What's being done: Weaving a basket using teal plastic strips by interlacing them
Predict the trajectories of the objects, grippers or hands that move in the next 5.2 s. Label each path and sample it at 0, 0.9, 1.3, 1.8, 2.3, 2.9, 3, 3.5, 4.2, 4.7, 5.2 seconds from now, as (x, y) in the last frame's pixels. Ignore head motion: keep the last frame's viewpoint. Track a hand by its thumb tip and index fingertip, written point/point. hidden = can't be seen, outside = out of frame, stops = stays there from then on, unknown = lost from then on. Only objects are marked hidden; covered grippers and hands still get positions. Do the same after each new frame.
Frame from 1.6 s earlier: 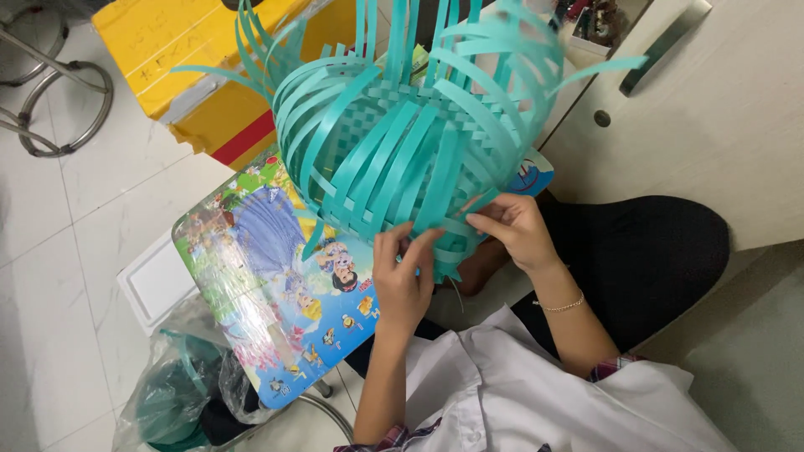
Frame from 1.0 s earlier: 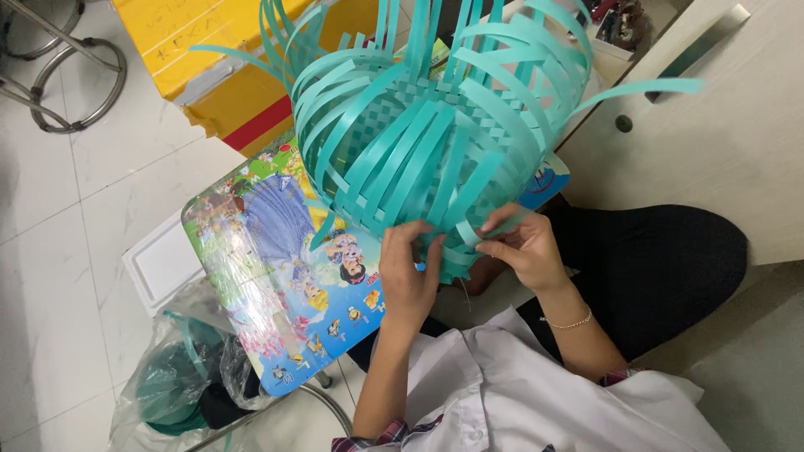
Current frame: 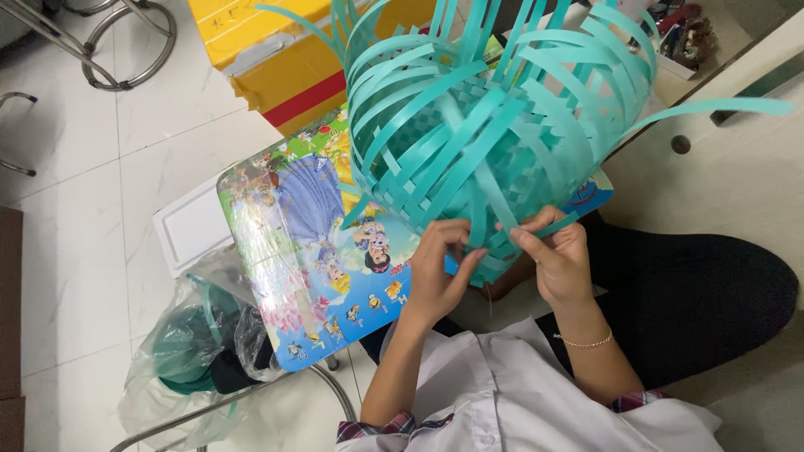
left hand: (483, 247)/(471, 246) (488, 242)/(503, 225) (464, 221)/(466, 195) (476, 221)/(475, 207) (480, 223)/(470, 226) (443, 183)/(445, 151) (450, 190)/(454, 153) (501, 224)/(508, 156) (481, 212)/(478, 151) (449, 179)/(457, 137) (445, 214)/(466, 164)
right hand: (508, 231)/(519, 233) (507, 235)/(560, 175) (509, 225)/(563, 177) (510, 228)/(591, 183) (494, 219)/(578, 160) (501, 223)/(566, 153) (512, 226)/(564, 143) (538, 232)/(574, 159) (538, 238)/(571, 170) (536, 243)/(570, 176) (529, 247)/(564, 180)

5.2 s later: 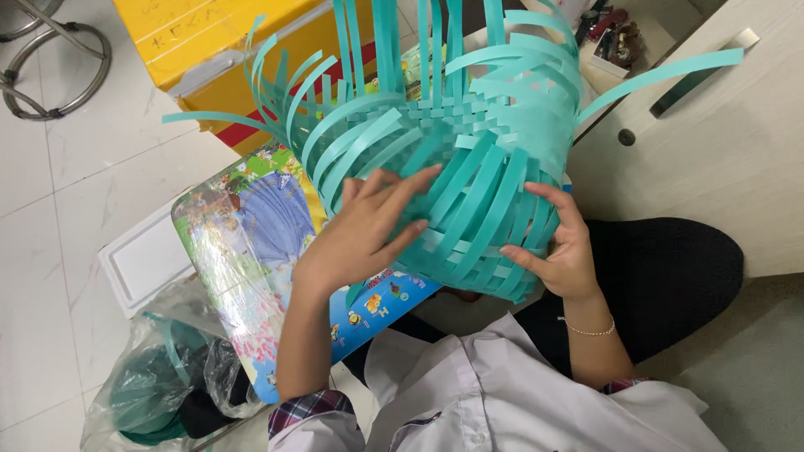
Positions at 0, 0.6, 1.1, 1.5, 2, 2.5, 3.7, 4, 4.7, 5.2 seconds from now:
teal woven plastic basket: (446, 163) (441, 165) (439, 163) (438, 163) (427, 164) (431, 163) (429, 165) (429, 163) (443, 168) (441, 169)
left hand: (422, 224)/(438, 173) (410, 237)/(416, 205) (387, 215)/(385, 207) (384, 210)/(385, 205) (386, 217)/(383, 212) (381, 220)/(378, 218) (371, 201)/(378, 193) (373, 219)/(376, 216) (359, 218)/(358, 221) (350, 242)/(353, 240)
right hand: (504, 248)/(531, 181) (507, 247)/(534, 184) (516, 239)/(553, 182) (506, 232)/(551, 177) (402, 264)/(408, 238) (385, 228)/(400, 227) (416, 217)/(421, 200) (444, 214)/(437, 209) (473, 280)/(514, 245) (474, 274)/(503, 253)

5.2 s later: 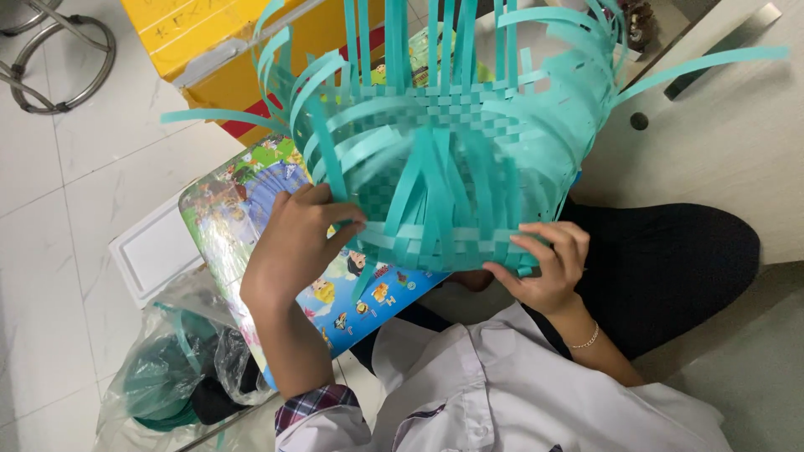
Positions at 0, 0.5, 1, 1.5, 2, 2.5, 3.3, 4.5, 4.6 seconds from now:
teal woven plastic basket: (450, 154) (439, 151) (435, 157) (434, 162) (432, 163) (428, 152) (450, 142) stops
left hand: (358, 229)/(361, 227) (359, 219)/(366, 213) (361, 240)/(357, 232) (351, 235)/(354, 226) (337, 217)/(343, 207) (357, 226)/(366, 216) (399, 215)/(377, 193) (400, 231)/(389, 227) (397, 231)/(394, 222)
right hand: (483, 261)/(512, 239) (390, 248)/(378, 212) (401, 242)/(415, 233) (419, 233)/(435, 237) (411, 229)/(422, 229) (457, 206)/(441, 173) (545, 213)/(582, 167) (529, 229)/(544, 178) (529, 229)/(543, 181)

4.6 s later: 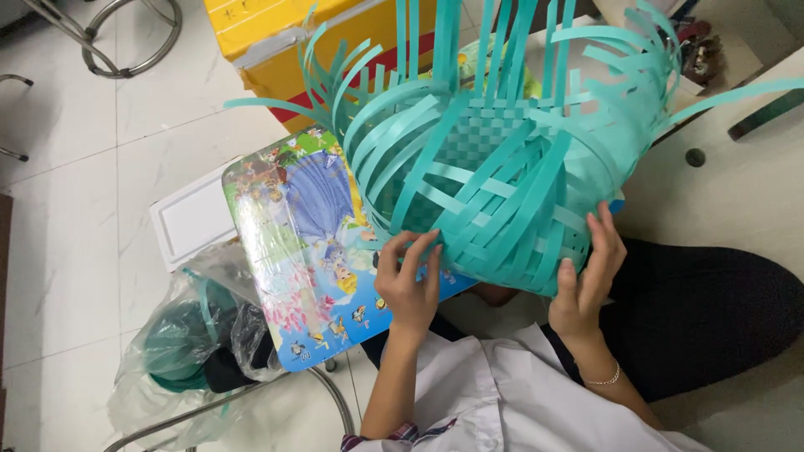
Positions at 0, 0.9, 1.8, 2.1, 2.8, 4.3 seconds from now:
left hand: (435, 241)/(434, 232) (434, 246)/(431, 231) (437, 263)/(427, 256) (431, 260)/(426, 248) (426, 253)/(417, 248) (401, 239)/(398, 247)
right hand: (570, 260)/(591, 214) (556, 267)/(549, 227) (556, 269)/(551, 230) (557, 271)/(590, 226) (480, 315)/(487, 288) (519, 290)/(562, 255)

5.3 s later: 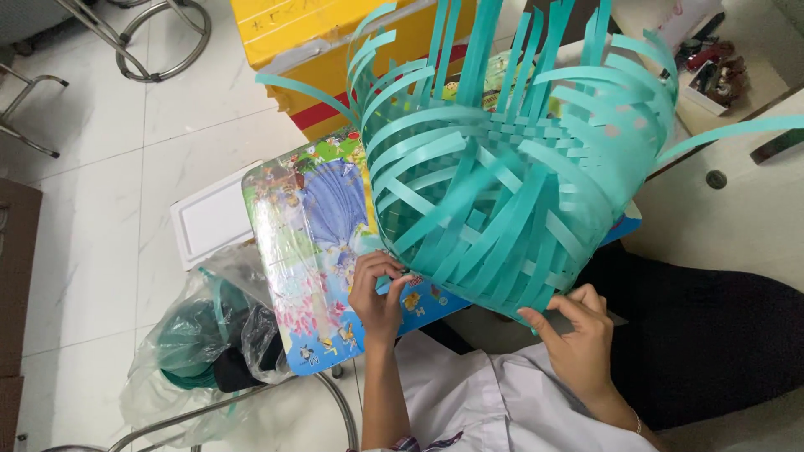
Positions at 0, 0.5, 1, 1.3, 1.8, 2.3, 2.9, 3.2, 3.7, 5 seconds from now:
teal woven plastic basket: (506, 185) (503, 184) (504, 175) (501, 178) (500, 181) (497, 181) (500, 176) (477, 165) (456, 167) (455, 182)
left hand: (409, 271)/(397, 276) (411, 277)/(400, 285) (413, 260)/(409, 272) (415, 267)/(406, 274) (411, 270)/(404, 277) (408, 272)/(400, 278) (350, 197)/(352, 191) (364, 173)/(369, 154) (321, 175)/(340, 155) (357, 157)/(367, 159)
right hand: (523, 311)/(545, 313) (537, 303)/(558, 305) (552, 286)/(589, 267) (619, 254)/(627, 238) (584, 243)/(615, 222) (572, 245)/(605, 227) (578, 241)/(609, 223) (559, 240)/(596, 199) (527, 250)/(557, 217) (487, 207)/(491, 177)

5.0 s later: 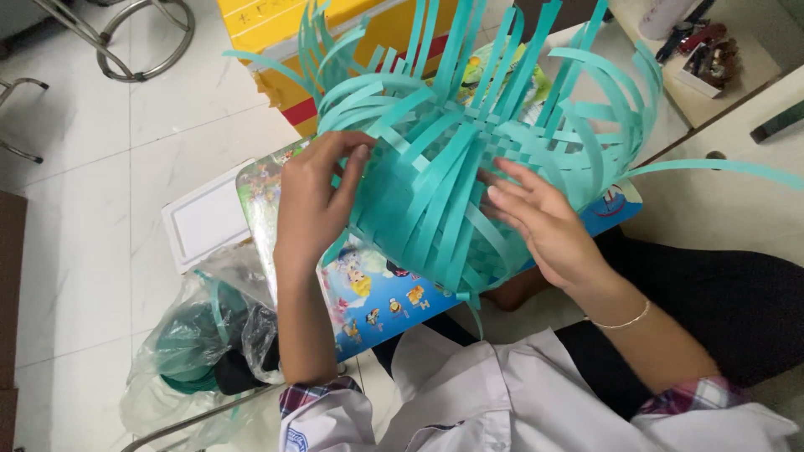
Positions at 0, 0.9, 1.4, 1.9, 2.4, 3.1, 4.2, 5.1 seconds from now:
teal woven plastic basket: (462, 169) (458, 174) (467, 175) (475, 177) (478, 178) (487, 186) (542, 177) (530, 179)
left hand: (361, 147)/(372, 149) (402, 179)/(385, 140) (398, 183)/(393, 137) (404, 187)/(416, 144) (407, 190)/(422, 159) (417, 200)/(432, 170) (441, 235)/(462, 234) (452, 220)/(458, 210)
right hand: (495, 194)/(496, 164) (442, 156)/(456, 126) (466, 163)/(476, 126) (498, 136)/(493, 122) (475, 85)/(469, 94) (501, 117)/(526, 144) (560, 139)/(593, 159) (523, 200)/(558, 204)

